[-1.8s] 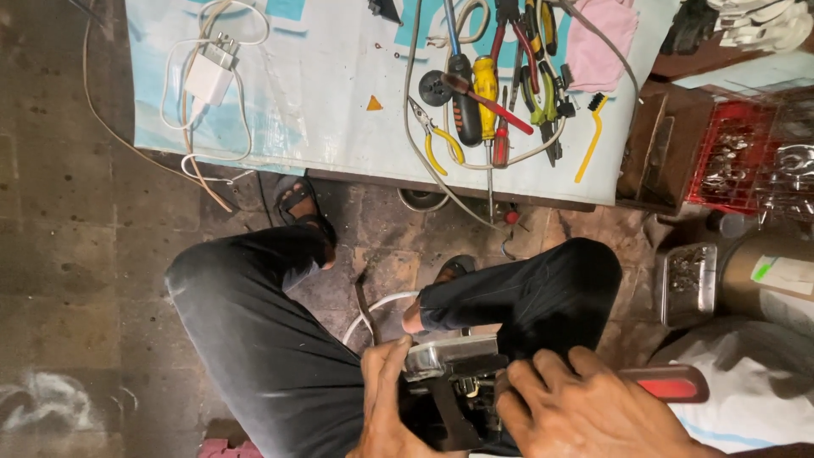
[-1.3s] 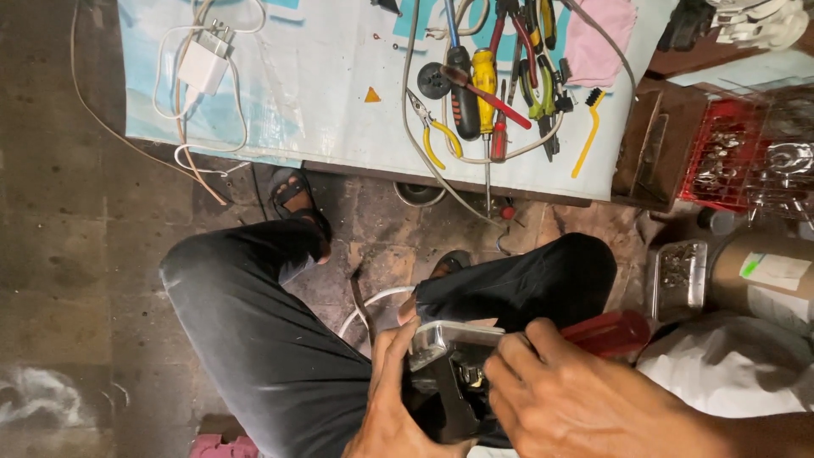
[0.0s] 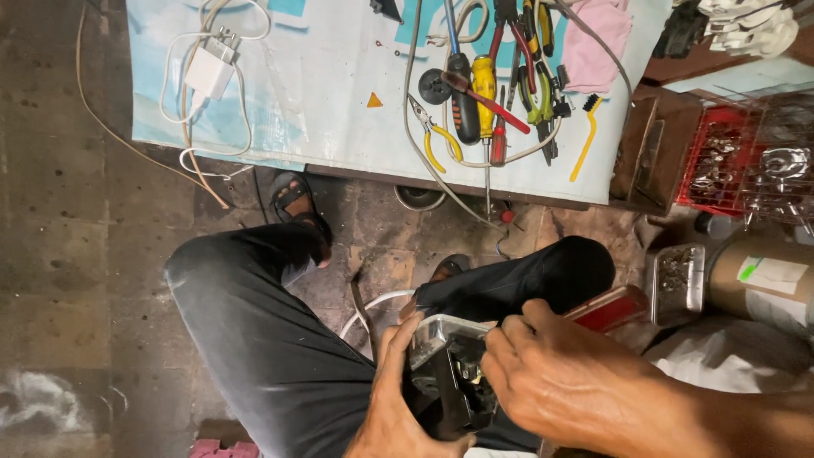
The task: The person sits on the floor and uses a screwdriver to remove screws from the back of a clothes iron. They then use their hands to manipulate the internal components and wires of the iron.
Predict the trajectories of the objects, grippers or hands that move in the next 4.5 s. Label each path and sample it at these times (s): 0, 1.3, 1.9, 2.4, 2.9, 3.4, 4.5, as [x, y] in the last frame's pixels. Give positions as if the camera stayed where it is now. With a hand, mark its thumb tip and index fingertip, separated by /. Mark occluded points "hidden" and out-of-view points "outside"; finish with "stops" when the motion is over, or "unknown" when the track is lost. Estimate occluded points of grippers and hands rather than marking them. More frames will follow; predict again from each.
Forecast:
large red-handled screwdriver: [588, 316] [577, 308] [575, 310] [571, 302] [575, 304] [574, 314] [576, 310]
left hand: [471, 425]/[424, 311] [473, 429]/[417, 307] [465, 431]/[415, 310] [465, 432]/[417, 308] [459, 430]/[409, 307] stops
right hand: [508, 368]/[519, 368] [502, 363]/[519, 367] [508, 393]/[518, 377] [500, 379]/[516, 375] [512, 386]/[529, 369] [503, 385]/[524, 372] [509, 368]/[519, 375]

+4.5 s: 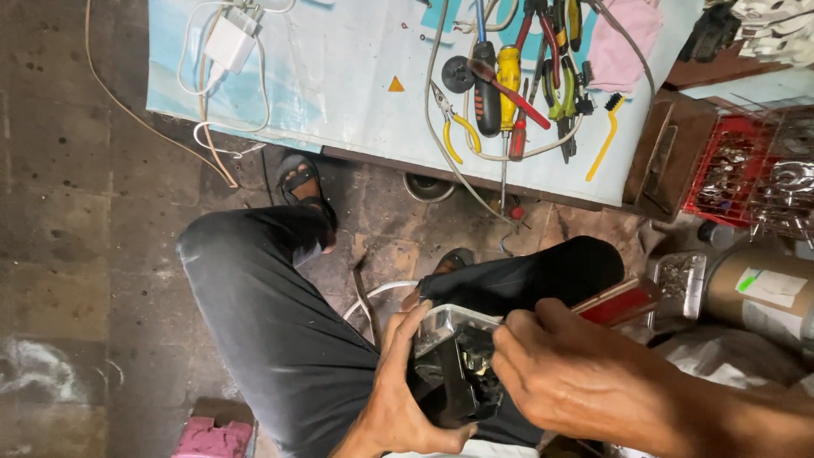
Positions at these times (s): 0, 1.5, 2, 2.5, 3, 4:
black clothes iron: [457, 365] [477, 374] [440, 337] [448, 356] [455, 371] [450, 376]
large red-handled screwdriver: [598, 309] [660, 344] [588, 363] [536, 376] [548, 397] [517, 398]
left hand: [470, 424]/[425, 300] [478, 421]/[443, 312] [454, 384]/[399, 276] [434, 412]/[432, 297] [439, 427]/[448, 312] [433, 432]/[448, 326]
right hand: [526, 362]/[535, 370] [555, 376]/[559, 390] [573, 327]/[553, 335] [540, 403]/[534, 357] [576, 429]/[532, 390] [538, 415]/[523, 404]

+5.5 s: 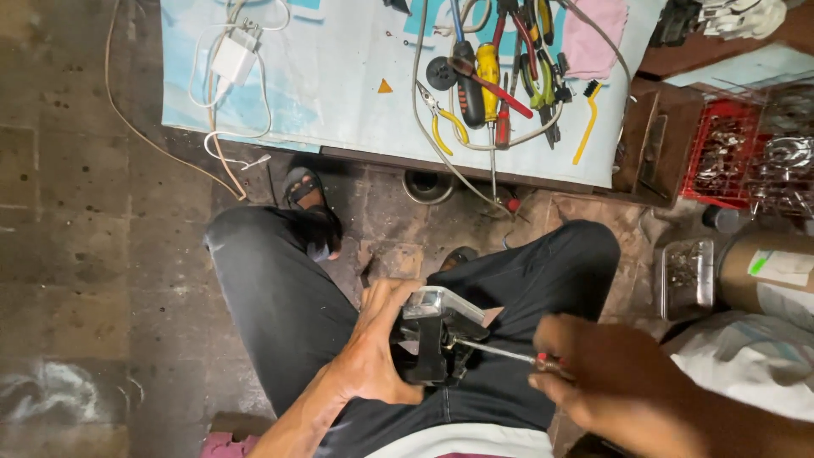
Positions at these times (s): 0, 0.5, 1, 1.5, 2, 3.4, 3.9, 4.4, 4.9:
large red-handled screwdriver: [539, 361] [540, 368] [506, 365] [505, 364] [508, 361] [571, 405] [597, 427] [610, 419] [519, 376]
left hand: [433, 385]/[424, 284] [438, 393]/[429, 288] [429, 392]/[430, 290] [428, 392]/[427, 290] [432, 392]/[428, 290] [437, 393]/[433, 291] [437, 392]/[432, 290] [432, 368]/[396, 267] [431, 375]/[397, 270]
right hand: [536, 384]/[552, 369] [523, 406]/[544, 370] [520, 369]/[539, 379] [519, 372]/[570, 398] [525, 390]/[542, 380] [489, 364]/[514, 390] [487, 367]/[530, 382] [534, 352]/[541, 378] [523, 359]/[513, 347]

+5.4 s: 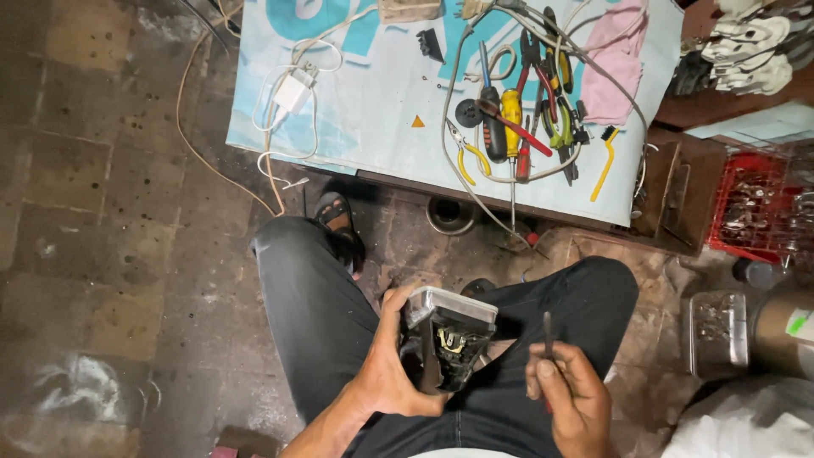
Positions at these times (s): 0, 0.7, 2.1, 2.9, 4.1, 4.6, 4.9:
black clothes iron: [446, 338] [454, 360] [423, 316] [455, 349] [448, 402] [432, 348] [414, 351]
large red-handled screwdriver: [549, 356] [506, 372] [462, 135] [487, 195] stops
left hand: [450, 386]/[416, 282] [459, 407]/[422, 300] [402, 396]/[411, 252] [433, 430]/[477, 301] [405, 403]/[451, 305] [383, 323]/[433, 311] [367, 339]/[430, 311]
right hand: [545, 366]/[533, 350] [553, 398]/[524, 360] [474, 165]/[477, 139] [474, 356]/[459, 335] unknown

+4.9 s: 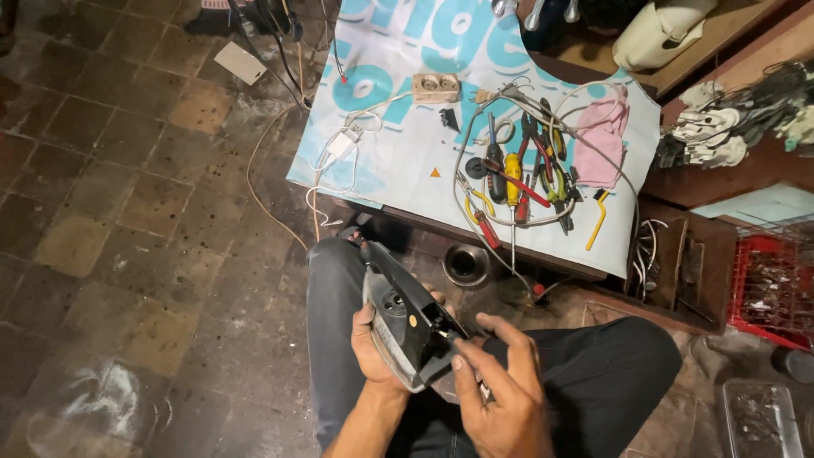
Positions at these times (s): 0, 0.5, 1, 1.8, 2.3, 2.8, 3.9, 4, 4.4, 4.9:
black clothes iron: [407, 318] [386, 313] [389, 317] [401, 325] [452, 333] [467, 347] stops
left hand: [370, 304]/[422, 286] [353, 311]/[369, 282] [357, 317]/[373, 301] [367, 313]/[393, 297] [417, 308]/[453, 302] [438, 316]/[468, 319] [444, 314]/[477, 319] [441, 314]/[470, 319] stops
right hand: [461, 356]/[456, 339] [445, 343]/[447, 342] [456, 357]/[451, 345] [459, 362]/[456, 346] [484, 365]/[485, 355] [535, 377]/[485, 363] [497, 343]/[498, 351] [494, 348]/[499, 348] [496, 369]/[507, 360] [491, 359]/[506, 357]

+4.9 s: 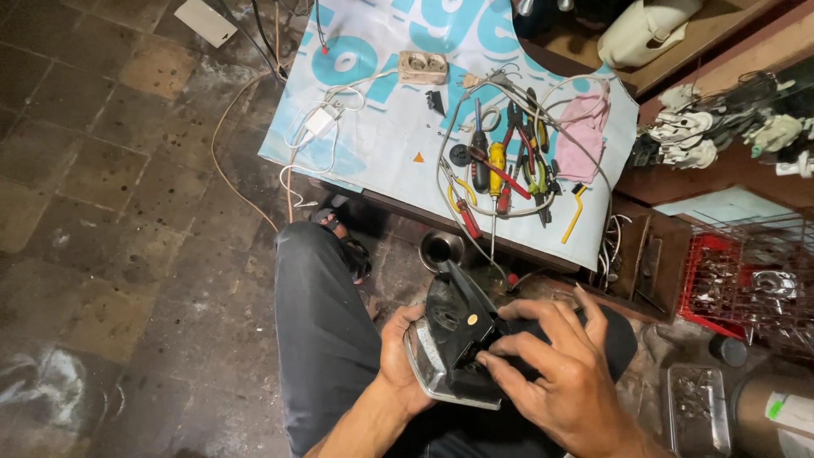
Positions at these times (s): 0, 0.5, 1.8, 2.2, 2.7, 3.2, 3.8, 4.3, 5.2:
black clothes iron: [454, 338] [452, 335] [452, 333] [450, 332] [453, 333] [449, 332] [450, 330] [452, 329] [446, 319]
left hand: [422, 306]/[456, 310] [421, 305]/[453, 305] [421, 305]/[452, 307] [418, 306]/[451, 307] [422, 307]/[453, 308] [417, 305]/[449, 308] [418, 304]/[447, 308] [417, 302]/[448, 305] [408, 300]/[437, 302]
right hand: [483, 357]/[497, 356] [483, 350]/[498, 350] [507, 373]/[479, 356] [499, 374]/[475, 353] [516, 365]/[492, 353] [507, 374]/[476, 348] [495, 383]/[475, 353] [480, 379]/[478, 346] [453, 377]/[469, 330]

